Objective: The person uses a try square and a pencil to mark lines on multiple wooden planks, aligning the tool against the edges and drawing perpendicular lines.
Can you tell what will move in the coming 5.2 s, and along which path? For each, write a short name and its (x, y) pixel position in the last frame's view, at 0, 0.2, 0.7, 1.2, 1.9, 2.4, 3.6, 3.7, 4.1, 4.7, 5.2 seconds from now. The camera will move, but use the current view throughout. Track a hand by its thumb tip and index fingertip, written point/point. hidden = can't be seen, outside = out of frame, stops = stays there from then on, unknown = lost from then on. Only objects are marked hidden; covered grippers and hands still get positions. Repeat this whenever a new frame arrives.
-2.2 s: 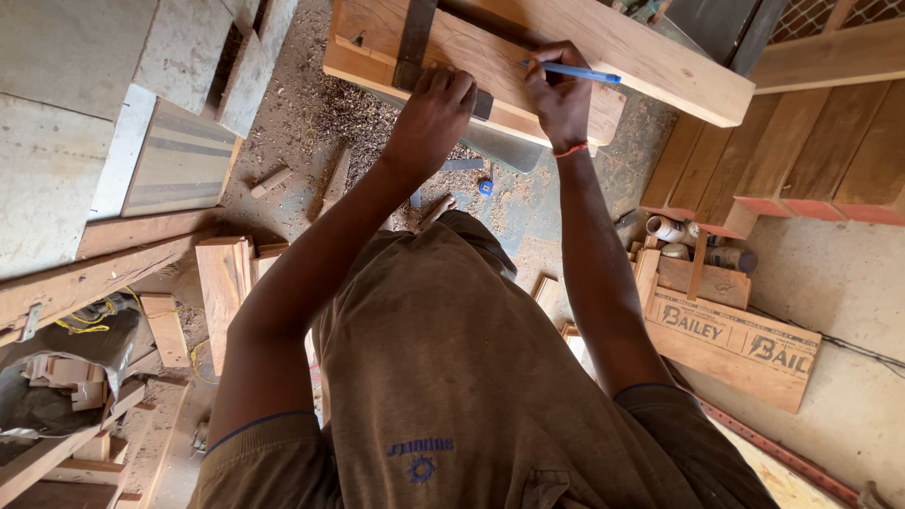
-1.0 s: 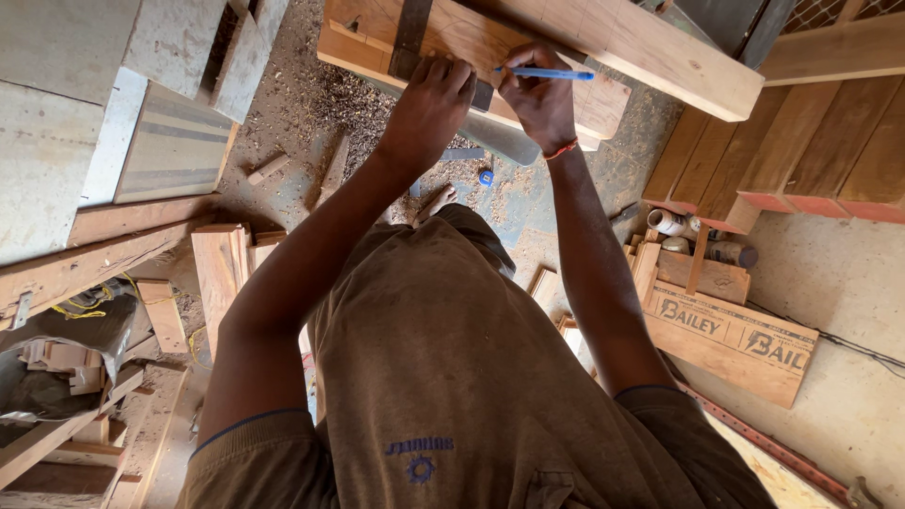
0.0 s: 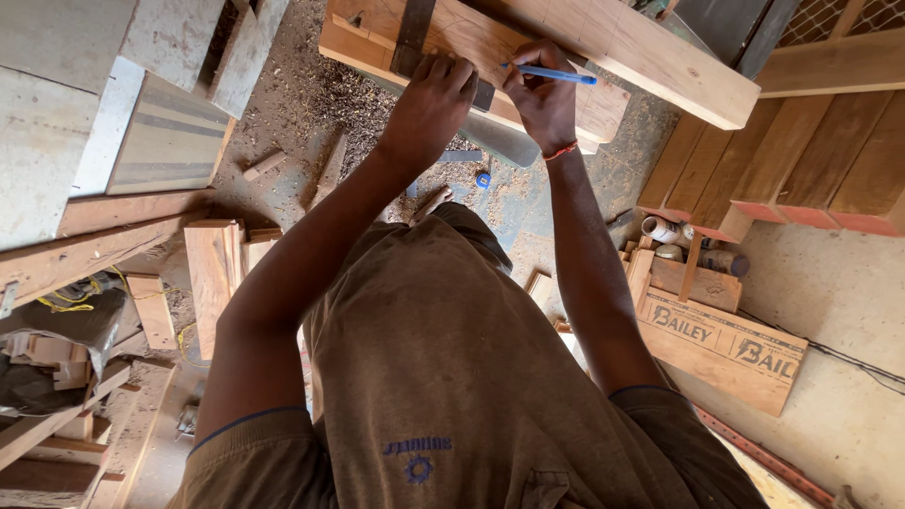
dark metal try square: (412, 33) (411, 36) (418, 26) (355, 142) (267, 302) (269, 302) stops
blue pen: (552, 73) (553, 77) (576, 96) (597, 62) (518, 1) outside outside outside outside outside (537, 3)
left hand: (458, 98)/(461, 71) (462, 96)/(461, 73) (461, 97)/(465, 74) (429, 225)/(435, 198) (331, 303)/(306, 288) (335, 305)/(312, 289) (338, 310)/(318, 294) stops
right hand: (510, 73)/(516, 63) (514, 66)/(516, 64) (572, 72)/(561, 52) (570, 31)/(549, 16) (481, 11)/(480, 7) (491, 3)/outside (497, 6)/(497, 1) (499, 4)/outside (499, 6)/(500, 1) outside (502, 4)/(503, 1)

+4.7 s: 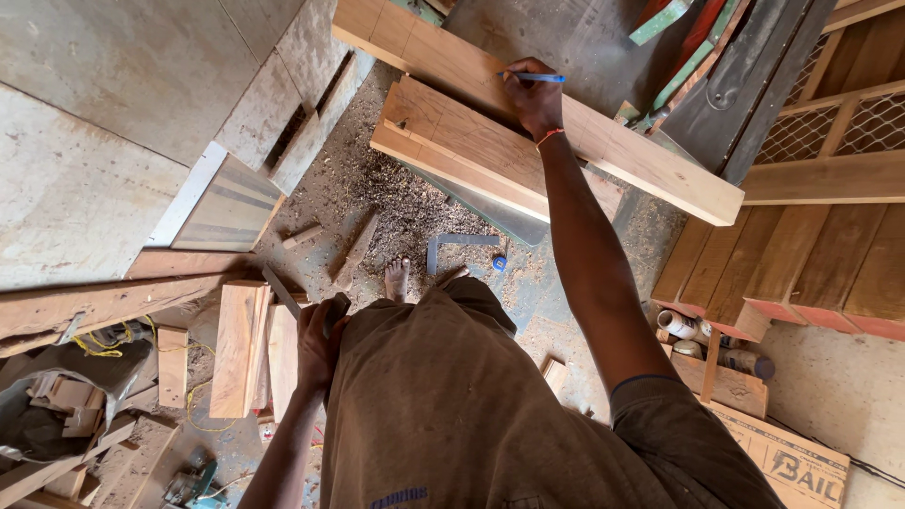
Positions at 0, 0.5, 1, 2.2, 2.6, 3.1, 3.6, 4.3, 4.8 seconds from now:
dark metal try square: (290, 301) (288, 303) (290, 301) (369, 295) (357, 295) stops
blue pen: (533, 76) (536, 82) (561, 83) (650, 184) (648, 181) (656, 180) (660, 182) stops
left hand: (345, 318)/(331, 300) (344, 320)/(329, 302) (346, 319)/(332, 302) (396, 300)/(383, 286) stops
right hand: (508, 75)/(508, 74) (509, 81)/(510, 79) (528, 73)/(530, 70) (619, 177)/(625, 169) (617, 176)/(622, 169) (625, 173)/(626, 170) (628, 176)/(635, 167) (637, 174)/(642, 167) (638, 173)/(641, 168)

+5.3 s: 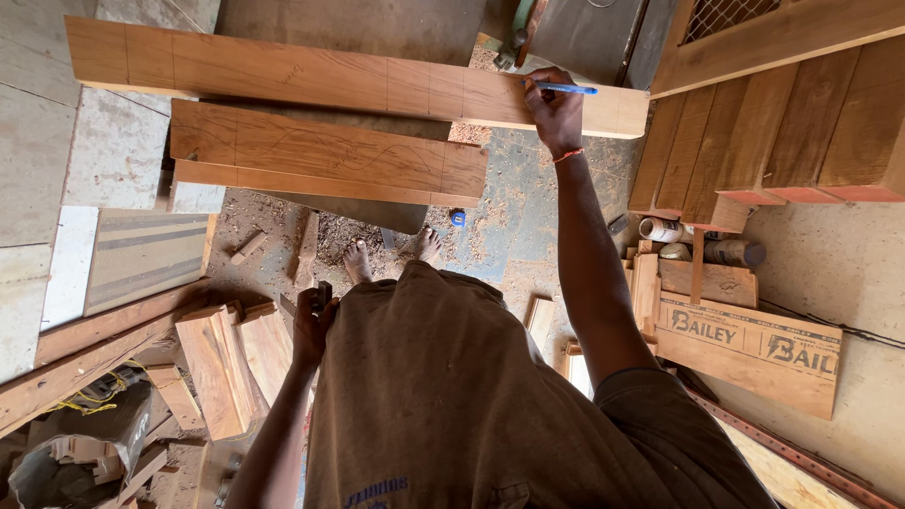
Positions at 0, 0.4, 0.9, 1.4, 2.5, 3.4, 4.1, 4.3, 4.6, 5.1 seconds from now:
dark metal try square: (290, 307) (289, 306) (286, 309) (189, 307) outside outside (346, 66) (340, 60) (362, 55) (392, 56)
blue pen: (561, 88) (561, 87) (585, 100) (612, 136) (449, 131) (467, 142) (395, 188) (382, 170) (440, 169) (463, 164)
short wooden plank with a dark knot: (331, 147) (331, 147) (331, 147) (331, 147) (304, 90) (285, 81) stops
left hand: (335, 303)/(319, 293) (334, 302)/(318, 292) (330, 302)/(314, 293) (206, 292)/(182, 306) (96, 46)/(71, 51) (55, 31)/(8, 47) (294, 207)/(292, 148) (271, 170)/(269, 118) (316, 122)/(311, 82) (344, 119)/(341, 81)
right hand: (528, 89)/(530, 80) (532, 90)/(534, 81) (557, 80)/(555, 71) (612, 108)/(620, 96) (430, 93)/(445, 102) (460, 106)/(474, 99) (352, 151)/(335, 144) (342, 126)/(331, 122) (432, 122)/(441, 100) (450, 132)/(465, 113)

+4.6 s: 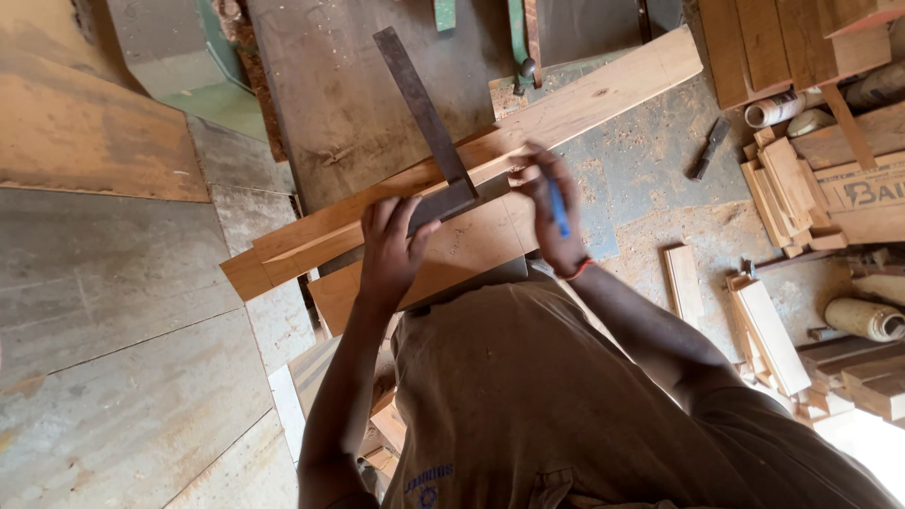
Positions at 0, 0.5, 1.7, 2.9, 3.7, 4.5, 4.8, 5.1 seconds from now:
dark metal try square: (444, 150) (461, 130) (460, 122) (327, 216) (339, 215) (343, 213) (343, 210) (338, 207)
blue pen: (556, 201) (572, 184) (517, 143) (419, 219) (436, 211) (400, 217) (350, 209) (342, 216)
left hand: (437, 222)/(418, 194) (450, 202)/(433, 175) (453, 200)/(433, 169) (393, 237)/(409, 233) (387, 233)/(405, 228) (386, 230)/(402, 220) stops
right hand: (530, 168)/(524, 143) (547, 165)/(549, 138) (495, 144)/(493, 130) (411, 247)/(389, 222) (422, 242)/(408, 218) (382, 224)/(372, 220) (338, 225)/(340, 221) (330, 234)/(335, 228)

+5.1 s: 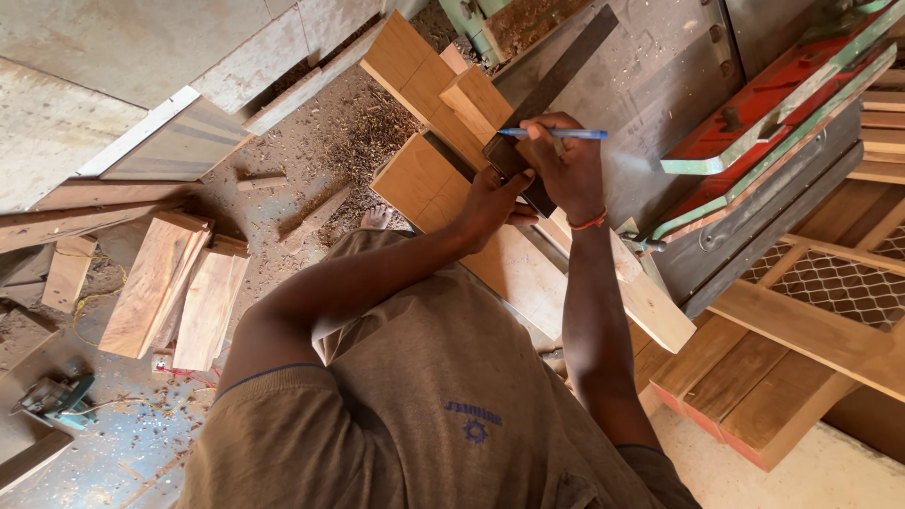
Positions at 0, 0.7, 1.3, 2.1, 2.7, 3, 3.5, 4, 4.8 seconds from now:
dark metal try square: (526, 112) (518, 117) (521, 96) (639, 206) (635, 215) stops
blue pen: (554, 133) (567, 108) (607, 204) (666, 320) (674, 302) (658, 302) (657, 270) stops
left hand: (529, 170)/(533, 174) (528, 168)/(533, 180) (509, 159)/(518, 153) (576, 237)/(604, 219) (577, 241)/(609, 224) stops
right hand: (533, 126)/(529, 126) (546, 104)/(545, 94) (577, 204)/(600, 180) (669, 302)/(668, 291) (669, 285)/(669, 276) (676, 280)/(673, 254) (666, 259)/(662, 241) (668, 260)/(664, 242) (661, 257)/(669, 237)

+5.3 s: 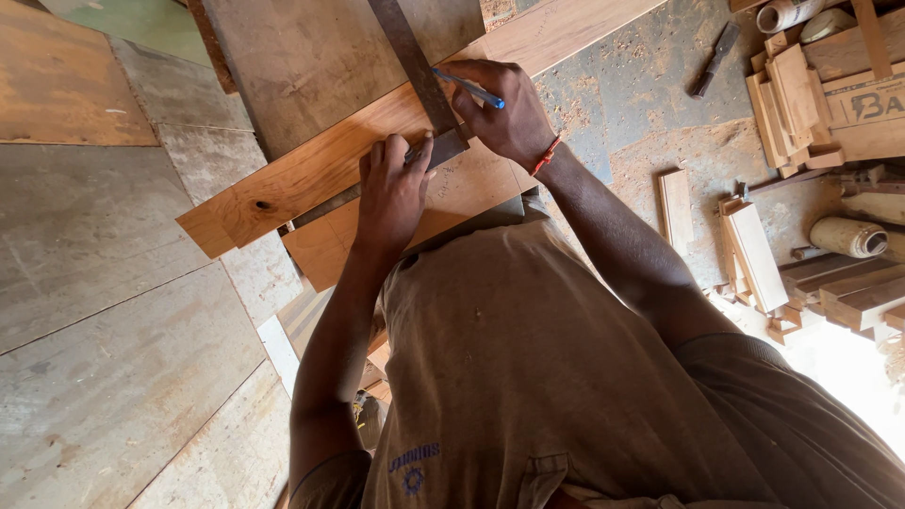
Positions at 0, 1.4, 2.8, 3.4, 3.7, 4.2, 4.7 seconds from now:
dark metal try square: (431, 98) (321, 180) (306, 191) (330, 204) (330, 206) (310, 186) (315, 193)
blue pen: (470, 88) (446, 180) (386, 187) (286, 198) (282, 191) (252, 150) (254, 173)
left hand: (433, 174)/(430, 134) (380, 221)/(369, 207) (355, 211)/(369, 203) stops
right hand: (463, 94)/(445, 68) (425, 219)/(415, 175) (380, 229)/(374, 196) (282, 222)/(293, 216) (281, 216)/(291, 210) (262, 186)/(267, 178) (257, 199)/(266, 185)

